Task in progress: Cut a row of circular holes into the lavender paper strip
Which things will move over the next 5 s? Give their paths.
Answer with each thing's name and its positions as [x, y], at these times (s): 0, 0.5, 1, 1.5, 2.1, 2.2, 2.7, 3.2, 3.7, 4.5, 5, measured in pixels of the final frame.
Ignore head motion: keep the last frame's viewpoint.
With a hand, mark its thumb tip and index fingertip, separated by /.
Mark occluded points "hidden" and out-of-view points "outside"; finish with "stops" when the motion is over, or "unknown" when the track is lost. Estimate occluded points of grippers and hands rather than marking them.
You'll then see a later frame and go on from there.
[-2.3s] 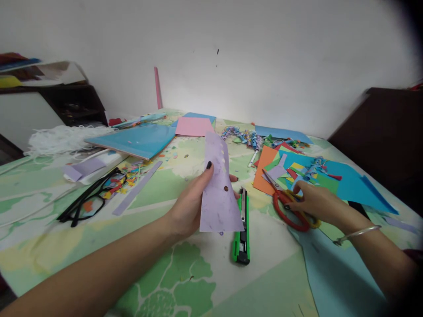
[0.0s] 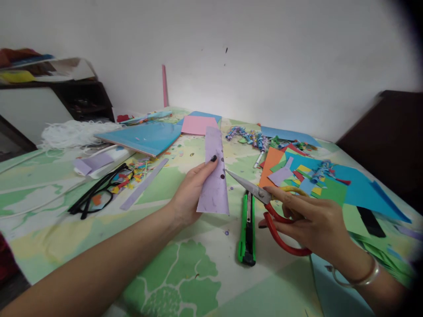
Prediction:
lavender paper strip with holes: [214, 173] [214, 172] [213, 173] [217, 177] [217, 178] [217, 178] [220, 181] [219, 181] [220, 182] [216, 176] [215, 174]
red and yellow scissors: [271, 203] [271, 203] [269, 201] [267, 204] [268, 204] [270, 203] [265, 208] [261, 212] stops
left hand: [220, 160]/[223, 167] [219, 159]/[222, 164] [218, 160]/[222, 165] [223, 164]/[227, 168] [223, 166]/[225, 170] [224, 167]/[226, 172] [228, 169]/[230, 178] [231, 169]/[229, 176] [230, 170]/[230, 177] [226, 163]/[225, 172] [224, 162]/[223, 172]
right hand: [270, 212]/[267, 190] [269, 214]/[265, 190] [270, 210]/[266, 191] [267, 216]/[262, 190] [268, 214]/[266, 193] [268, 215]/[266, 190] [264, 219]/[261, 191] [258, 225]/[257, 194] [257, 223]/[256, 196] [261, 223]/[259, 194] [258, 226]/[256, 197]

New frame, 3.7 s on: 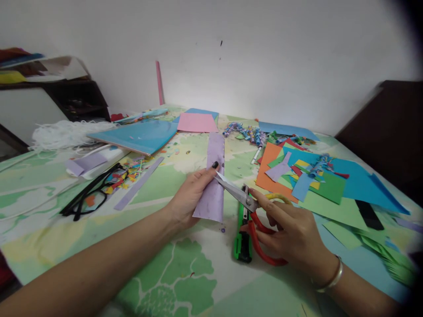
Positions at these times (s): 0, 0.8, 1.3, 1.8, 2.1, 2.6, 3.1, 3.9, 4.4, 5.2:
lavender paper strip with holes: [213, 179] [209, 173] [208, 171] [207, 168] [203, 165] [203, 165] [204, 167] [207, 170] stops
left hand: [223, 167]/[224, 174] [219, 159]/[218, 168] [217, 159]/[217, 168] [214, 157]/[216, 164] [211, 154]/[213, 160] [208, 155]/[211, 160] [210, 156]/[214, 167] [214, 157]/[218, 165] [216, 158]/[219, 168] [213, 160]/[216, 167]

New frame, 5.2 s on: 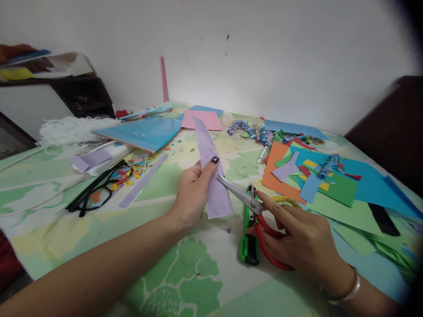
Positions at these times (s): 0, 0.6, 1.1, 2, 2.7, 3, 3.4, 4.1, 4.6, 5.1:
lavender paper strip with holes: [214, 172] [219, 161] [210, 157] [213, 156] [215, 157] [232, 167] [236, 173] [243, 185] [243, 195] [243, 193]
red and yellow scissors: [260, 212] [271, 202] [269, 203] [267, 207] [275, 199] [291, 188] [295, 192] stops
green utility knife: [249, 228] [249, 228] [249, 228] [249, 228] [249, 228] [249, 228] [249, 228] [379, 208] [306, 190] [298, 188]
left hand: [221, 158]/[223, 166] [230, 168]/[232, 167] [235, 171]/[234, 167] [234, 170]/[231, 166] [233, 167]/[232, 164] [240, 181]/[227, 174] [237, 175]/[235, 170] [246, 193]/[246, 185] [236, 227]/[242, 215] [242, 237]/[251, 228]
right hand: [260, 220]/[258, 194] [261, 215]/[267, 185] [260, 218]/[264, 185] [260, 223]/[266, 191] [267, 211]/[272, 185] [290, 193]/[294, 178] [281, 203]/[257, 189] [325, 189]/[332, 184] [296, 187]/[286, 195] [272, 196]/[268, 187]

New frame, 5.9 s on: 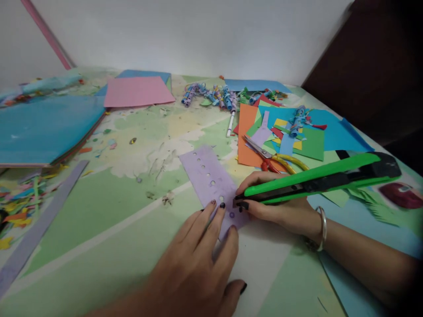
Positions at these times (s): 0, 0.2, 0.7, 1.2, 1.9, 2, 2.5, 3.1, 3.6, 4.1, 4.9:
lavender paper strip with holes: [214, 188] [213, 188] [212, 188] [212, 188] [212, 188] [212, 188] [212, 188] [199, 190] [194, 193] [194, 196] [170, 221]
green utility knife: [317, 180] [318, 191] [315, 195] [314, 200] [312, 201] [312, 200] [321, 198] [324, 197] [311, 192] [306, 192] [311, 188]
left hand: [237, 275]/[236, 231] [239, 274]/[239, 231] [240, 273]/[238, 227] [239, 271]/[238, 227] [238, 274]/[237, 228] [238, 275]/[237, 229] [238, 274]/[236, 227] [234, 266]/[222, 201] [227, 254]/[232, 218] [223, 254]/[232, 218] [230, 260]/[236, 223]
right hand: [243, 205]/[238, 197] [245, 209]/[234, 205] [248, 212]/[235, 211] [247, 212]/[233, 213] [247, 211]/[232, 212] [247, 212]/[233, 212] [249, 211]/[234, 212] [248, 213]/[235, 212] [244, 211]/[236, 210] stops

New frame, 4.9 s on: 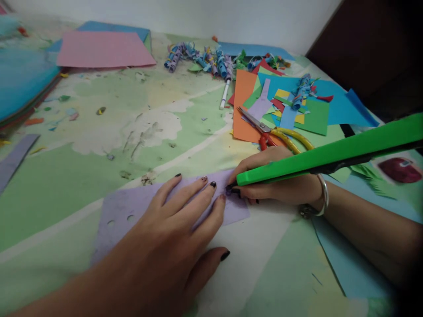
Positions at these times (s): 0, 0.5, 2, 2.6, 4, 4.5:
lavender paper strip with holes: [151, 203] [149, 204] [216, 237] [217, 235] [228, 250] [233, 249]
green utility knife: [329, 156] [325, 158] [330, 152] [331, 155] [334, 150] [335, 149]
left hand: [223, 242]/[230, 203] [217, 243]/[229, 203] [226, 252]/[229, 204] [228, 250]/[230, 202] [226, 258]/[234, 202] [243, 269]/[234, 207]

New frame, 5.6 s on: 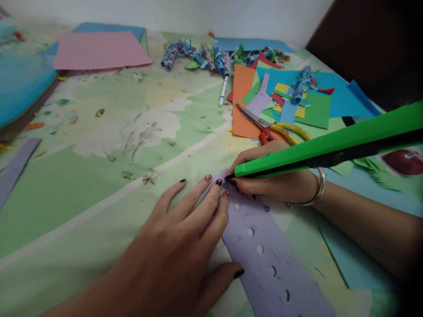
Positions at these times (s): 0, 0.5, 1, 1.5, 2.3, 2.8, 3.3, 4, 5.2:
lavender paper strip with holes: [266, 252] [278, 219] [277, 216] [276, 216] [274, 226] [272, 226] [271, 225] [254, 230] [226, 215]
green utility knife: [330, 146] [340, 144] [332, 141] [329, 142] [334, 161] [331, 169] [342, 161] [355, 157] [292, 165]
left hand: [236, 258]/[232, 202] [259, 291]/[239, 209] [241, 276]/[235, 208] [238, 276]/[234, 207] [230, 273]/[236, 220] [227, 279]/[233, 219] [192, 199]/[208, 178] [197, 206]/[205, 205] [199, 245]/[209, 221]
right hand: [236, 181]/[240, 189] [234, 181]/[233, 187] [238, 181]/[233, 185] [240, 182]/[234, 185] [233, 188]/[246, 196] [233, 188]/[246, 196] [232, 193]/[238, 199] [224, 184]/[242, 201] [213, 200]/[215, 204]

